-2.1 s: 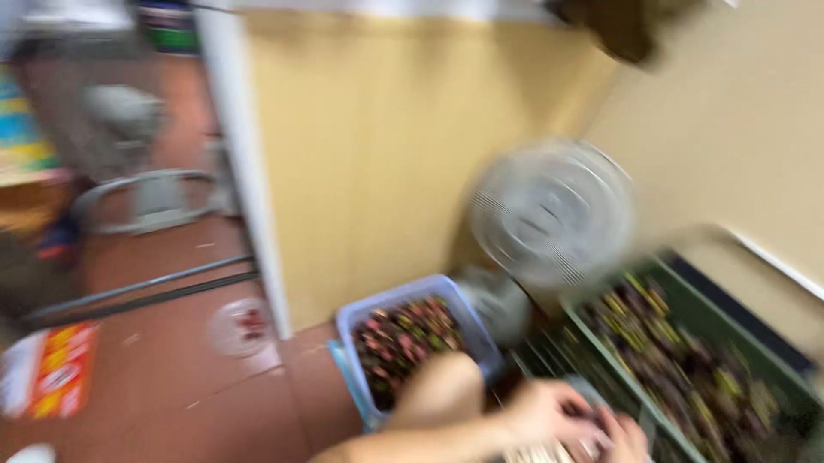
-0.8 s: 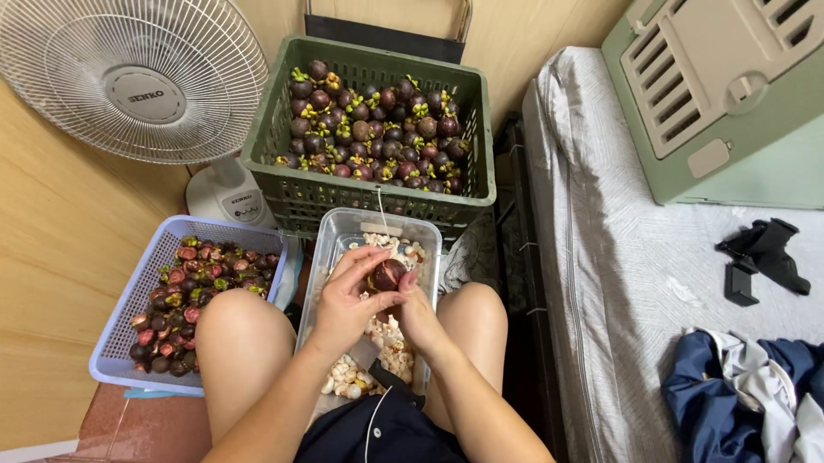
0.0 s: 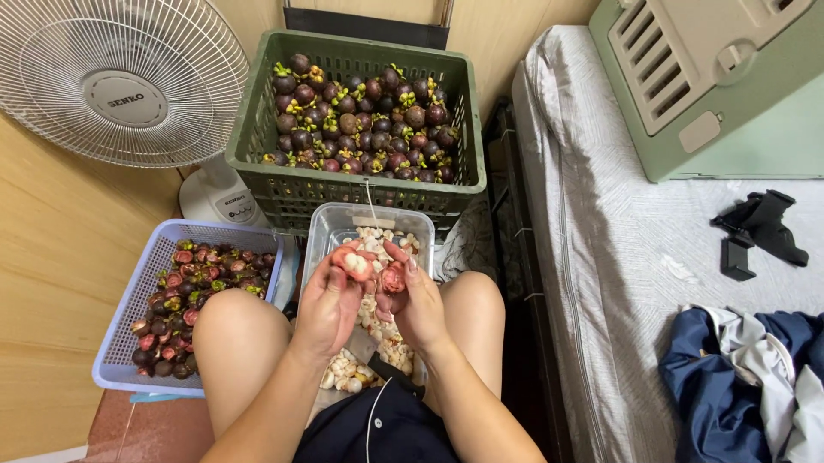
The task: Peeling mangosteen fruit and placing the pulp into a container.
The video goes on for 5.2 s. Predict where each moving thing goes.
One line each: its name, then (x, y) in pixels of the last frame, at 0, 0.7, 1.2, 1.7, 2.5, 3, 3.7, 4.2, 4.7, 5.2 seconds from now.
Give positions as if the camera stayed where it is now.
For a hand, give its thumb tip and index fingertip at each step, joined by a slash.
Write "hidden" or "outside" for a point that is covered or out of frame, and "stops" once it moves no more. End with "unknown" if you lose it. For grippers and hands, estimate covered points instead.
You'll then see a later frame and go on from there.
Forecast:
black-handled knife: (373, 358) (370, 347) (427, 338) (380, 343) (366, 316) (376, 295) (382, 328) stops
dark purple mangosteen: (369, 269) (340, 262) (328, 256) (228, 272) hidden hidden hidden hidden hidden hidden
dark purple mangosteen: hidden hidden hidden hidden hidden (386, 122) (396, 253) (399, 263) (382, 265) (374, 267)
left hand: (340, 266)/(358, 244) (358, 264)/(350, 255) (317, 247)/(340, 235) (220, 261)/(228, 252) (386, 137)/(385, 124) (373, 143)/(377, 126) (399, 300)/(416, 226) (406, 285)/(413, 232) (372, 248)/(377, 235) (367, 268)/(377, 243)
right hand: (414, 262)/(386, 245) (384, 362)/(375, 325) (453, 371)/(434, 340) (373, 333)/(397, 319) (386, 341)/(371, 305) (395, 313)/(380, 291) (384, 263)/(390, 255) (379, 273)/(395, 260) (373, 293)/(387, 247) (399, 269)/(397, 253)

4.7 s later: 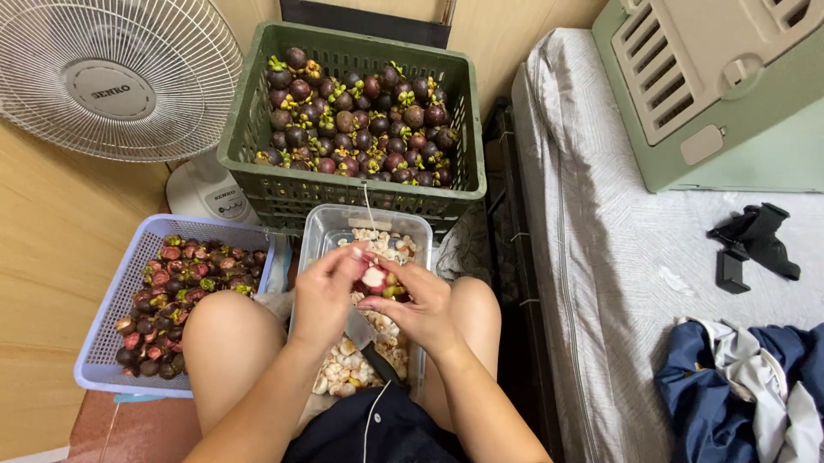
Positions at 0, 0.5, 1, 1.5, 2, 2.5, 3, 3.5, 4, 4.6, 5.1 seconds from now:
black-handled knife: (368, 347) (368, 347) (361, 325) (361, 322) (392, 325) (398, 314) (399, 323) (408, 318) (378, 334) (382, 340) (385, 345)
dark purple mangosteen: (375, 278) (367, 277) (315, 259) (302, 255) (315, 256) (324, 248) (332, 255) (307, 254) hidden hidden hidden
brownish mangosteen: (344, 121) (344, 121) (344, 121) (344, 121) (344, 121) (344, 121) (344, 121) (344, 121) (344, 121) (368, 185) (394, 256)
left hand: (365, 260)/(370, 245) (359, 280)/(370, 254) (309, 269)/(314, 241) (312, 267)/(304, 230) (329, 279)/(330, 238) (342, 261)/(327, 230) (351, 271)/(342, 237) (321, 269)/(316, 236) (341, 136)/(341, 112) (346, 133)/(350, 125) (381, 241)/(405, 228)
right hand: (365, 307)/(380, 260) (392, 280)/(391, 262) (382, 374)/(375, 313) (382, 367)/(382, 308) (416, 358)/(403, 335) (405, 352)/(404, 328) (404, 350)/(403, 323) (416, 353)/(413, 325) (408, 368)/(398, 333) (404, 349)/(392, 332) (377, 278)/(400, 223)

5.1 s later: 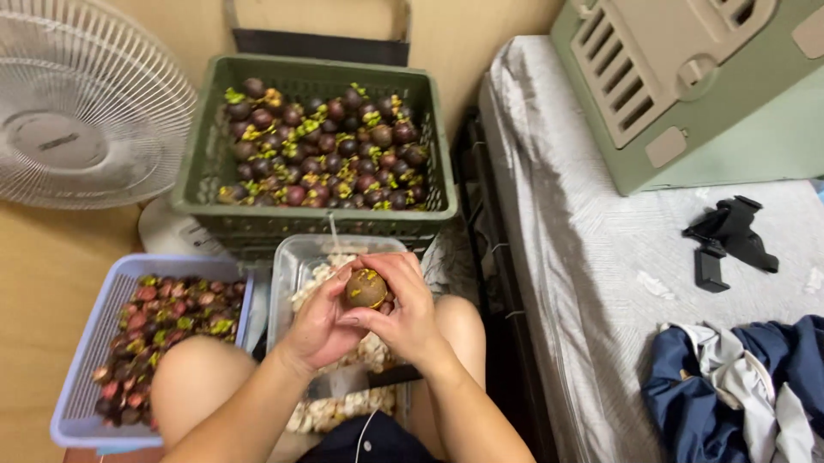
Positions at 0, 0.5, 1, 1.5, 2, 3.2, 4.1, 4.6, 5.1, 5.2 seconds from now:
black-handled knife: (367, 379) (367, 379) (367, 379) (367, 379) (367, 379) (367, 379) (361, 375) (369, 362) (388, 335) (384, 344)
brownish mangosteen: (366, 288) (366, 306) (365, 328) (364, 313) (368, 317) (354, 295) (285, 293) (290, 283) (302, 293) (303, 290)
left hand: (347, 277)/(373, 259) (371, 342)/(362, 289) (390, 372)/(386, 303) (373, 366)/(367, 287) (369, 334)/(375, 284) (320, 293)/(326, 303) (248, 265)/(277, 267) (260, 252)/(281, 256) (279, 262)/(293, 264) (274, 260)/(292, 265)
right hand: (342, 321)/(362, 260) (339, 334)/(374, 283) (329, 349)/(366, 319) (343, 341)/(371, 310) (349, 363)/(359, 305) (367, 307)/(371, 276) (393, 376)/(370, 334) (395, 400)/(389, 360) (399, 373)/(405, 334) (399, 376)/(404, 342)

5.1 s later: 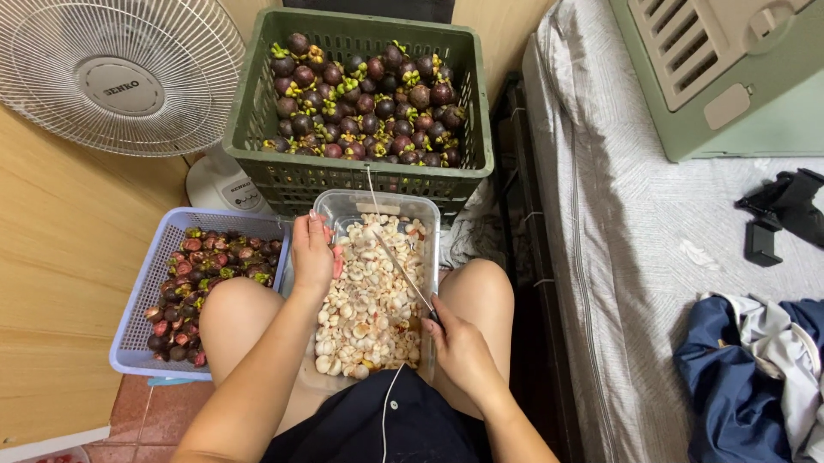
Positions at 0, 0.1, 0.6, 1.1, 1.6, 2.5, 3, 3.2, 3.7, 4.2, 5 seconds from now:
black-handled knife: (415, 289) (411, 298) (408, 297) (409, 321) (393, 319) (394, 327) stops
brownish mangosteen: (332, 252) (333, 250) (349, 262) hidden hidden hidden hidden hidden hidden hidden hidden
dark purple mangosteen: hidden hidden hidden hidden hidden (413, 126) (381, 258) (387, 263) (380, 261) (381, 267) (397, 266)
left hand: (313, 215)/(326, 220) (308, 214)/(324, 221) (341, 225)/(365, 229) (242, 214)/(221, 214) (397, 155)/(397, 141) (417, 118)/(409, 118) (382, 237)/(377, 237) (372, 244)/(369, 237) (396, 296)/(368, 232) (384, 305)/(367, 235) (383, 320)/(398, 236)
right hand: (425, 325)/(431, 290) (424, 328)/(430, 298) (417, 326)/(422, 299) (429, 346)/(424, 299) (416, 323)/(397, 300) (444, 232)/(454, 188) (356, 290)/(370, 230) (360, 290)/(380, 250) (361, 284)/(374, 237) (352, 286)/(381, 245) (370, 299)/(398, 248)

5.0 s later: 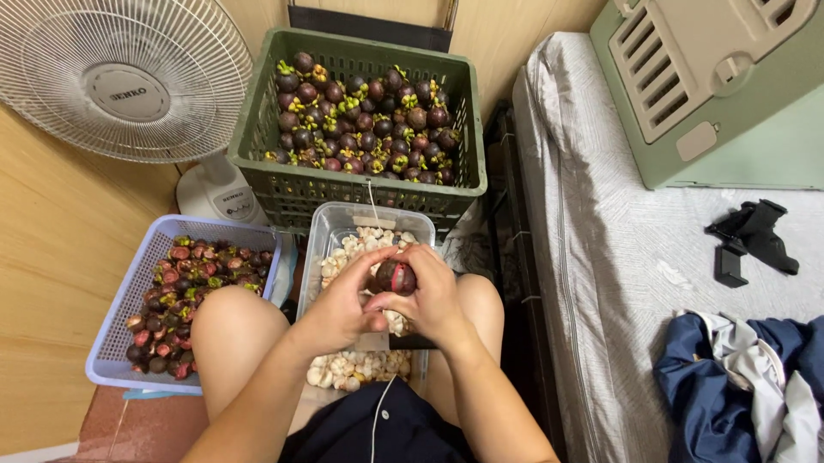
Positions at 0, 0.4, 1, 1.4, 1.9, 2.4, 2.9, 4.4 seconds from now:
black-handled knife: (385, 342) (385, 342) (385, 342) (385, 342) (381, 338) (393, 309) (397, 296) (412, 309)
dark purple mangosteen: (395, 277) (391, 285) (374, 266) (350, 273) (303, 260) (323, 262) (325, 256) (331, 257)
left hand: (383, 326)/(396, 248) (394, 285)/(398, 236) (328, 255)/(366, 265) (316, 247)/(354, 256) (267, 239)/(316, 244) (341, 288)/(338, 257) (348, 272)/(335, 252) (356, 280)/(341, 251)
right hand: (368, 308)/(396, 259) (375, 324)/(389, 254) (426, 254)/(392, 264) (365, 303)/(376, 271) (394, 345)/(381, 321) (422, 343)/(405, 301) (413, 331)/(403, 290) (418, 342)/(410, 296)

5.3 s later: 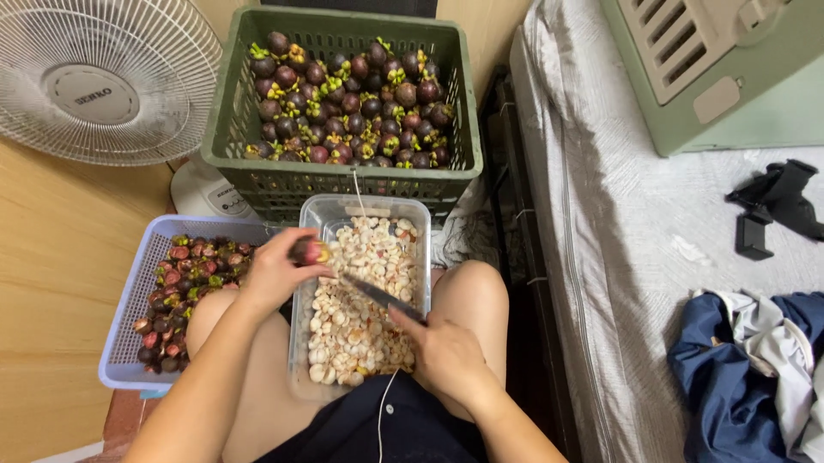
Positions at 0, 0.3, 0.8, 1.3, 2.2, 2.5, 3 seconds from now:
black-handled knife: (393, 304) (391, 327) (381, 352) stops
dark purple mangosteen: (308, 252) (196, 249) (161, 261) hidden hidden hidden hidden
dark brown mangosteen: hidden hidden hidden (369, 207) (202, 305) (315, 287) (361, 268)
left hand: (332, 271)/(316, 233) (223, 256)/(189, 241) (186, 261)/(154, 248) (365, 238)/(346, 197) (191, 332)/(211, 279) (328, 299)/(326, 261) (377, 277)/(374, 242)
right hand: (415, 345)/(395, 310) (417, 295)/(393, 270) (425, 177)/(428, 175) (370, 232)/(356, 186) (170, 332)/(187, 297) (292, 296)/(315, 277) (360, 291)/(373, 253)

